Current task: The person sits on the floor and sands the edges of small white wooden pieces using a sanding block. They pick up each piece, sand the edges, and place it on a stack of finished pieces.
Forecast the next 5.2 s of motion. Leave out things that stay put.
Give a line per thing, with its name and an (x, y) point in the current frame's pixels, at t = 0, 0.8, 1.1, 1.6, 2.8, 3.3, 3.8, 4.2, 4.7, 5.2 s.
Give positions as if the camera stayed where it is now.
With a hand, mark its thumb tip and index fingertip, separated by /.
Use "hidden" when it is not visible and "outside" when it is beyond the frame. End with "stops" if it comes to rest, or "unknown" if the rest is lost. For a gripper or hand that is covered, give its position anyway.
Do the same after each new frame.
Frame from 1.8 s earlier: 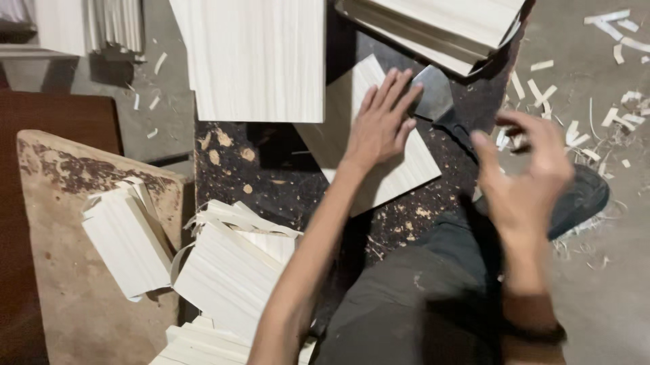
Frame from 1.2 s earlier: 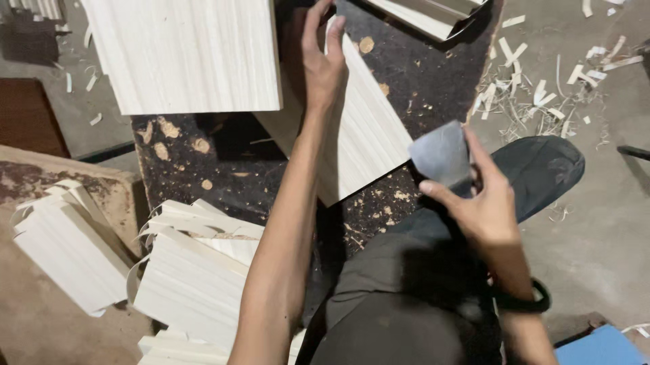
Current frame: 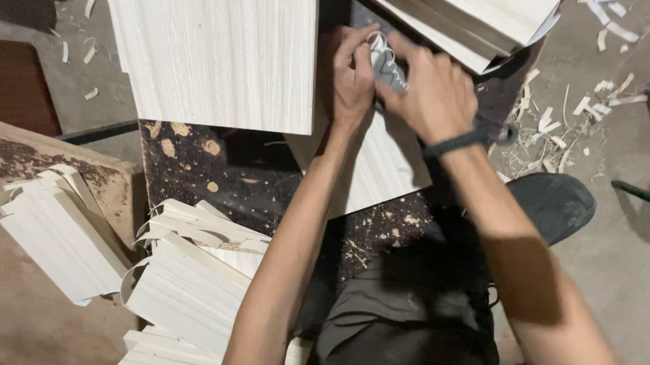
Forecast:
metal scraper with black handle: (389, 71) (431, 146) (436, 120) (479, 130) (369, 258) (442, 247) (418, 249) (416, 239) (418, 224) (522, 250)
white wood-grain board: (357, 132) (368, 178) (369, 176) (367, 170) (352, 171) (313, 169) (327, 204) (335, 209) stops
left hand: (363, 41)/(380, 21) (415, 118)/(430, 108) (413, 112)/(426, 101) (413, 106)/(424, 97) (439, 172)/(448, 160) (369, 221)/(383, 216) (392, 183)/(395, 177) (391, 195)/(385, 188) (392, 195)/(387, 185) (401, 207)/(397, 183)
right hand: (380, 94)/(397, 42) (413, 158)/(437, 119) (417, 133)/(440, 98) (455, 131)/(501, 101) (356, 287)/(376, 231) (423, 262)/(442, 225) (442, 237)/(403, 250) (429, 220)/(409, 217) (427, 200)/(411, 228) (508, 254)/(540, 235)

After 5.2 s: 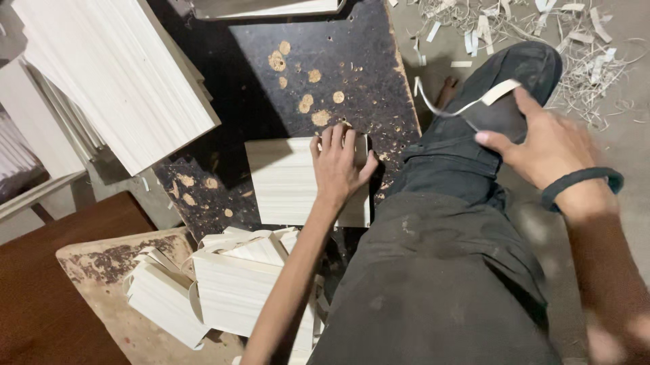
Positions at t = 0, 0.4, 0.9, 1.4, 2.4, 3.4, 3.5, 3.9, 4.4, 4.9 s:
metal scraper with black handle: (500, 120) (475, 91) (475, 119) (398, 147) (340, 145) (398, 137) (398, 145) (440, 108) (178, 6) (165, 12)
white wood-grain board: (308, 180) (308, 181) (308, 181) (308, 181) (295, 160) (326, 164) (310, 179) (283, 218) (130, 60) (140, 31)
stack of white wooden boards: (117, 76) (117, 76) (117, 76) (117, 76) (117, 76) (117, 76) (117, 76) (117, 76) (117, 76) (130, 85)
left hand: (372, 149)/(354, 130) (384, 123)/(365, 117) (450, 41)/(410, 10) (361, 109)/(371, 123) (260, 136)/(244, 126) (313, 97)/(297, 100) (327, 110)/(306, 103) (304, 233)/(305, 211) (220, 120)/(209, 105) (61, 80)/(86, 76)
right hand: (487, 131)/(520, 96) (460, 123)/(484, 68) (444, 147)/(491, 73) (391, 171)/(399, 111) (342, 151)/(340, 120) (416, 149)/(403, 100) (415, 154)/(394, 108) (427, 116)/(430, 78) (194, 41)/(211, 6) (163, 17)/outside

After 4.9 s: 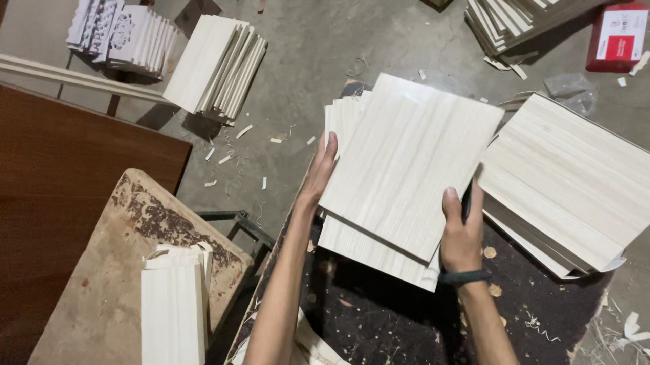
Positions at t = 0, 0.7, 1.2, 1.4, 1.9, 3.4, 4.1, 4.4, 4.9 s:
metal scraper with black handle: (468, 201) (481, 160) (462, 295) (462, 295) (462, 295) outside outside outside outside
white wood-grain board: (411, 165) (375, 137) (383, 135) (383, 135) (401, 148) (369, 163) stops
white wood-grain board with loose edge banding: outside outside outside outside outside outside (401, 318) (419, 342) (422, 347)
stack of white wooden boards: (381, 198) (378, 179) (377, 178) (375, 178) (387, 171) (372, 172) stops
left hand: (327, 138)/(321, 128) (303, 132)/(316, 132) (336, 239)/(362, 217) (339, 227)/(366, 203) (346, 199)/(358, 202) outside (342, 276)/(322, 277) (448, 323)/(444, 294) (473, 359)/(494, 327)
right hand: (452, 189)/(470, 175) (468, 145)/(458, 152) (462, 248)/(485, 214) (408, 88)/(439, 35) (374, 83)/(400, 86) outside outside outside outside

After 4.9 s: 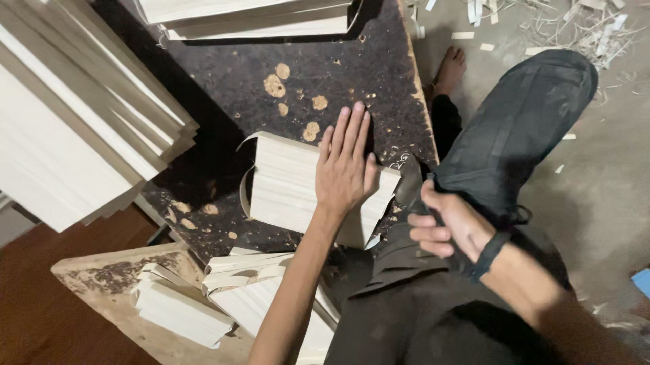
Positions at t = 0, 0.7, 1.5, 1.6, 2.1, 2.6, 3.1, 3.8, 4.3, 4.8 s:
metal scraper with black handle: (412, 189) (489, 211) (294, 122) (291, 119) (494, 132) (511, 160) (516, 160) (485, 189) (469, 208) (434, 217)
white wood-grain board with loose edge banding: (317, 191) (308, 181) (303, 172) (303, 172) (304, 176) (302, 182) stops
left hand: (369, 156)/(363, 113) (385, 168)/(378, 137) (443, 225)/(451, 210) (451, 206)/(455, 189) (393, 171)/(397, 135) (364, 123)/(369, 122) (392, 170)/(411, 149) (378, 145)/(369, 116) (447, 154)/(445, 155) (370, 141)/(374, 130)
right hand: (421, 186)/(422, 209) (476, 202)/(463, 207) (335, 135)/(306, 84) (331, 135)/(299, 79) (448, 132)/(519, 52) (476, 178)/(517, 148) (477, 180)/(514, 150) (492, 144)/(485, 183) (477, 173)/(484, 180) (413, 214)/(440, 156)

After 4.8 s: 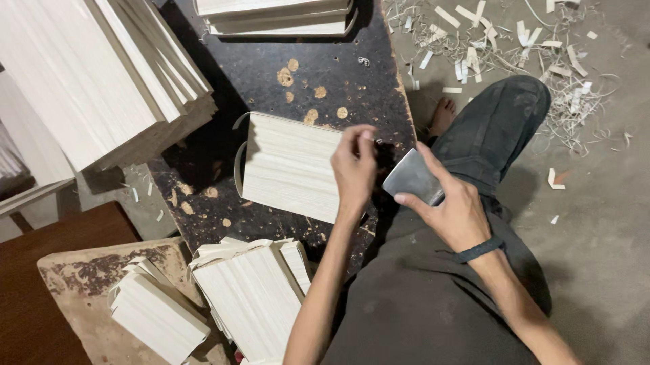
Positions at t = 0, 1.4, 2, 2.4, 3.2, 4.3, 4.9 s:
metal scraper with black handle: (414, 180) (343, 105) (343, 219) (489, 172) (384, 165) (371, 182) (426, 177)
white wood-grain board with loose edge banding: (300, 167) (308, 166) (308, 140) (308, 182) (301, 183) (302, 194) (303, 194)
left hand: (365, 137)/(370, 131) (267, 115)/(261, 118) (381, 94)/(372, 95) (378, 214)/(379, 205) (350, 139)/(345, 122) (347, 156)/(345, 138) (357, 155)/(348, 144)
right hand: (400, 194)/(423, 143) (341, 147)/(340, 77) (350, 242)/(354, 196) (467, 160)/(440, 158) (386, 143)/(386, 173) (367, 159)/(361, 181) (433, 154)/(410, 175)

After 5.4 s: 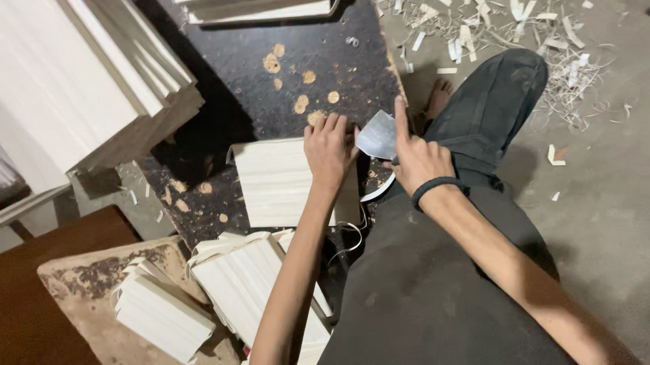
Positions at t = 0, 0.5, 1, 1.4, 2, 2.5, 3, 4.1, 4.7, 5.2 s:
metal scraper with black handle: (381, 139) (547, 24) (372, 153) (374, 159) (380, 156) (371, 146) (289, 68) (414, 91) (414, 167) (416, 178)
white wood-grain board with loose edge banding: (295, 182) (299, 182) (304, 188) (292, 150) (285, 138) (290, 140) (294, 140) (294, 130) (327, 125) (329, 128)
left hand: (358, 132)/(346, 128) (334, 136)/(331, 130) (237, 159)/(227, 163) (242, 111)/(246, 108) (262, 77)/(260, 87) (281, 81)/(283, 97) (275, 74)/(270, 82) (289, 145)/(269, 130) (376, 126)/(367, 88) (370, 119)/(370, 85)
right hand: (394, 164)/(412, 90) (477, 77)/(558, 14) (366, 165)/(369, 121) (368, 167)/(372, 128) (368, 160)/(374, 125) (356, 148)/(359, 114) (291, 85)/(294, 52) (396, 102)/(434, 73) (437, 154)/(412, 167) (437, 162)/(408, 179)

